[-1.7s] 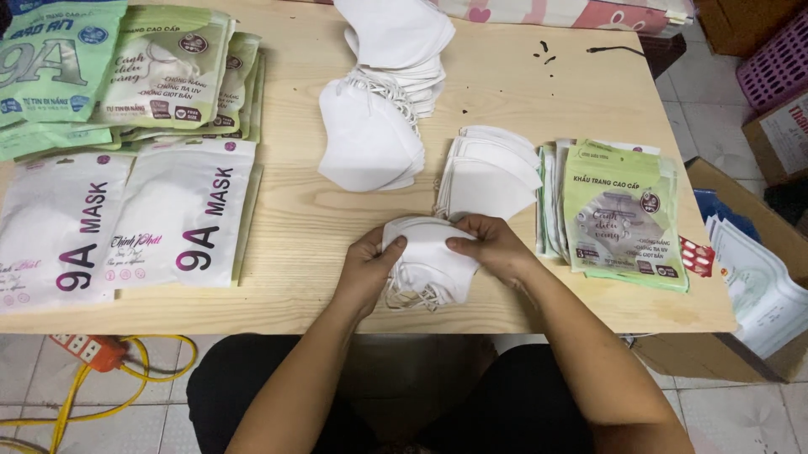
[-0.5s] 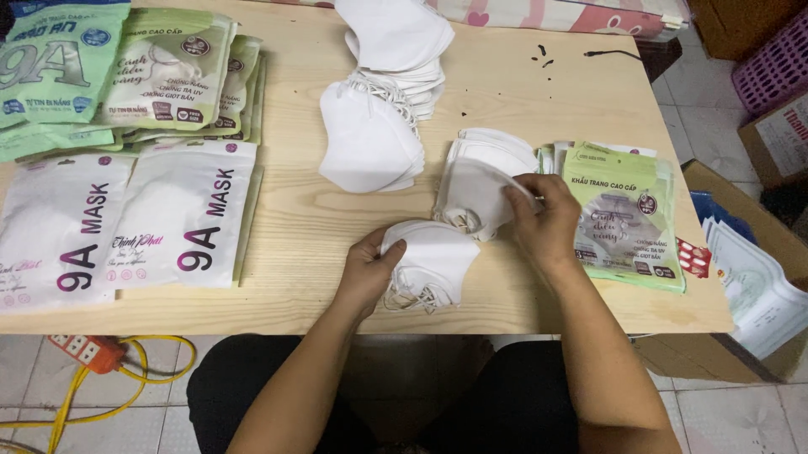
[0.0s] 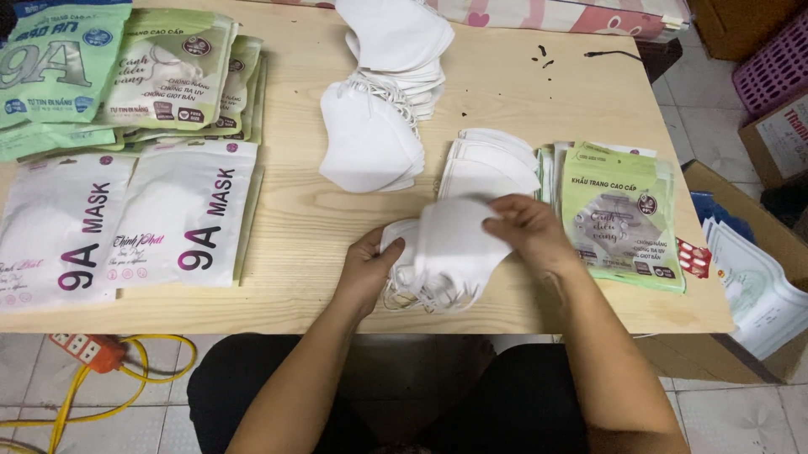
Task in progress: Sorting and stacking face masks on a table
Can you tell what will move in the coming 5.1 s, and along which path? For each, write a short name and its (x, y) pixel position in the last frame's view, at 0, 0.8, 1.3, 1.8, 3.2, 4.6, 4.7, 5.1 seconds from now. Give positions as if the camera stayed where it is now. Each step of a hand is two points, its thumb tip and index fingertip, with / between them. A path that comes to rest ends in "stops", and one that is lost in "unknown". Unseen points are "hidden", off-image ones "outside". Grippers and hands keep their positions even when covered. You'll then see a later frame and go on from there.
stack of white face masks: (414, 267) (413, 272) (425, 262) (417, 267) (411, 243) (395, 268) (393, 275) (408, 279)
single white face mask: (461, 242) (453, 230) (430, 254) hidden hidden hidden hidden hidden
left hand: (404, 237)/(404, 226) (402, 237)/(404, 225) (410, 244)/(402, 225) (405, 232)/(407, 217) (407, 233)/(413, 218) (372, 202)/(383, 228) (372, 207)/(386, 232) (388, 213)/(402, 238)
right hand: (479, 219)/(481, 202) (484, 210)/(484, 201) (438, 236)/(444, 223) (458, 262)/(438, 231) (426, 249)/(419, 230) (413, 264)/(406, 242) (414, 270)/(409, 245) (431, 274)/(421, 250)

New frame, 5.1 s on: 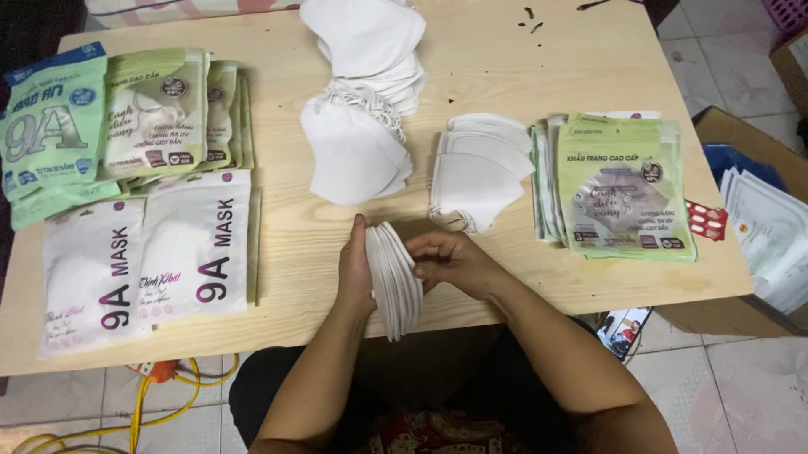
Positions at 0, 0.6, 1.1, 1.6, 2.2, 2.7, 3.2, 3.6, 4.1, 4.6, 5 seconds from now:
left hand: (362, 217)/(382, 238) (357, 216)/(378, 237) (359, 218)/(377, 237) (360, 215)/(382, 226) stops
right hand: (412, 272)/(400, 249) (407, 263)/(394, 249) (416, 257)/(398, 240) (414, 260)/(400, 236) (412, 265)/(402, 229) (413, 265)/(397, 232) (408, 280)/(397, 252) (402, 275)/(392, 246) (410, 264)/(394, 249) (405, 267)/(390, 235) (403, 274)/(392, 234)

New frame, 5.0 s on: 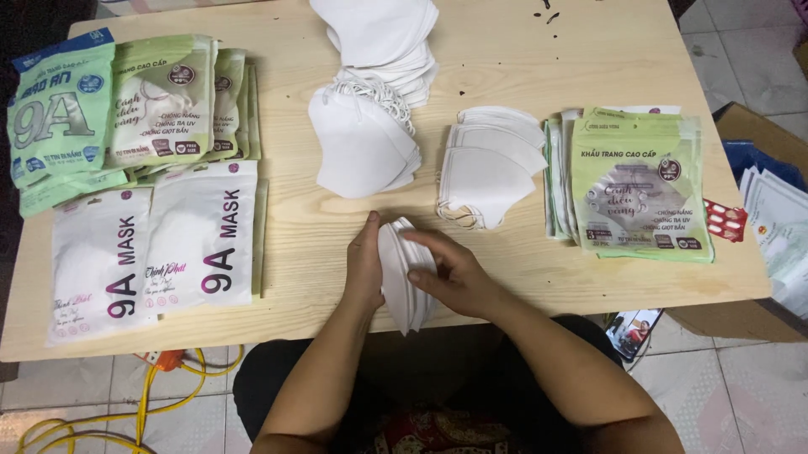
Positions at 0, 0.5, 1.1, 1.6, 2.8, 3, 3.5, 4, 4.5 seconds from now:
stack of white face masks: (404, 274) (433, 235) (425, 245) (372, 216) (317, 220) (400, 242) (457, 233) (471, 234) (469, 240)
green plastic mask pouch: (639, 185) (639, 185) (639, 185) (644, 185) (388, 286) (405, 303) (410, 287) (417, 288) (419, 283)
left hand: (377, 212)/(395, 224) (394, 233)/(392, 223) (433, 277)/(407, 212) (397, 254)/(369, 223) (346, 251)/(327, 217) (406, 277)/(391, 229) (425, 264)/(402, 240) (468, 274)/(451, 257) (472, 274)/(458, 247)
right hand: (411, 275)/(403, 234) (461, 237)/(472, 197) (441, 257)/(445, 211) (566, 260)/(577, 233) (392, 239)/(381, 228) (450, 244)/(430, 223) (469, 232)/(472, 214) (480, 231)/(481, 216) (478, 233)/(478, 211)

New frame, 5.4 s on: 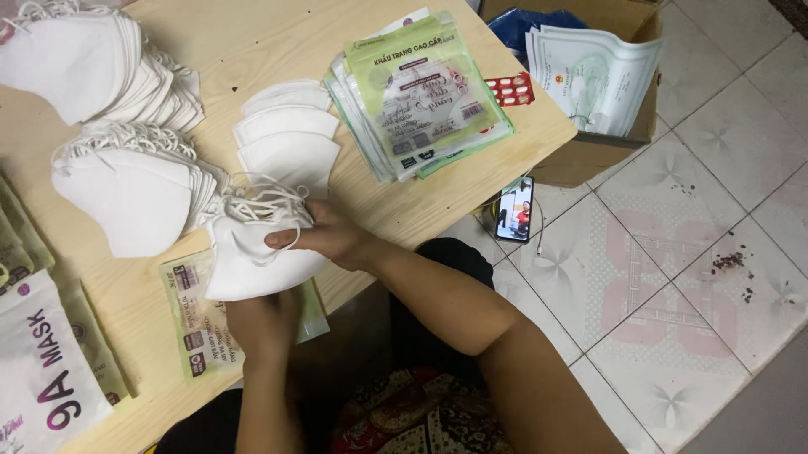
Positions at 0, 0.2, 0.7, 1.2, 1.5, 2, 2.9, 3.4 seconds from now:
stack of white face masks: (258, 250) (257, 250) (287, 199) (282, 214) (252, 294) (266, 282) (244, 318) (293, 348)
green plastic mask pouch: (240, 314) (238, 315) (229, 315) (220, 312) (226, 310) (216, 322) (250, 310) (281, 338)
left hand: (278, 272)/(267, 258) (290, 271)/(279, 258) (300, 280)/(250, 255) (270, 285)/(252, 262) (282, 277)/(270, 265) (225, 297)/(227, 287) (309, 311)/(281, 279) (250, 330)/(198, 295)
right hand: (253, 239)/(252, 214) (258, 239)/(257, 214) (305, 202)/(313, 175) (296, 214)/(294, 196) (281, 277)/(272, 270) (273, 274)/(267, 253) (250, 310)/(250, 308) (249, 321)/(243, 318)

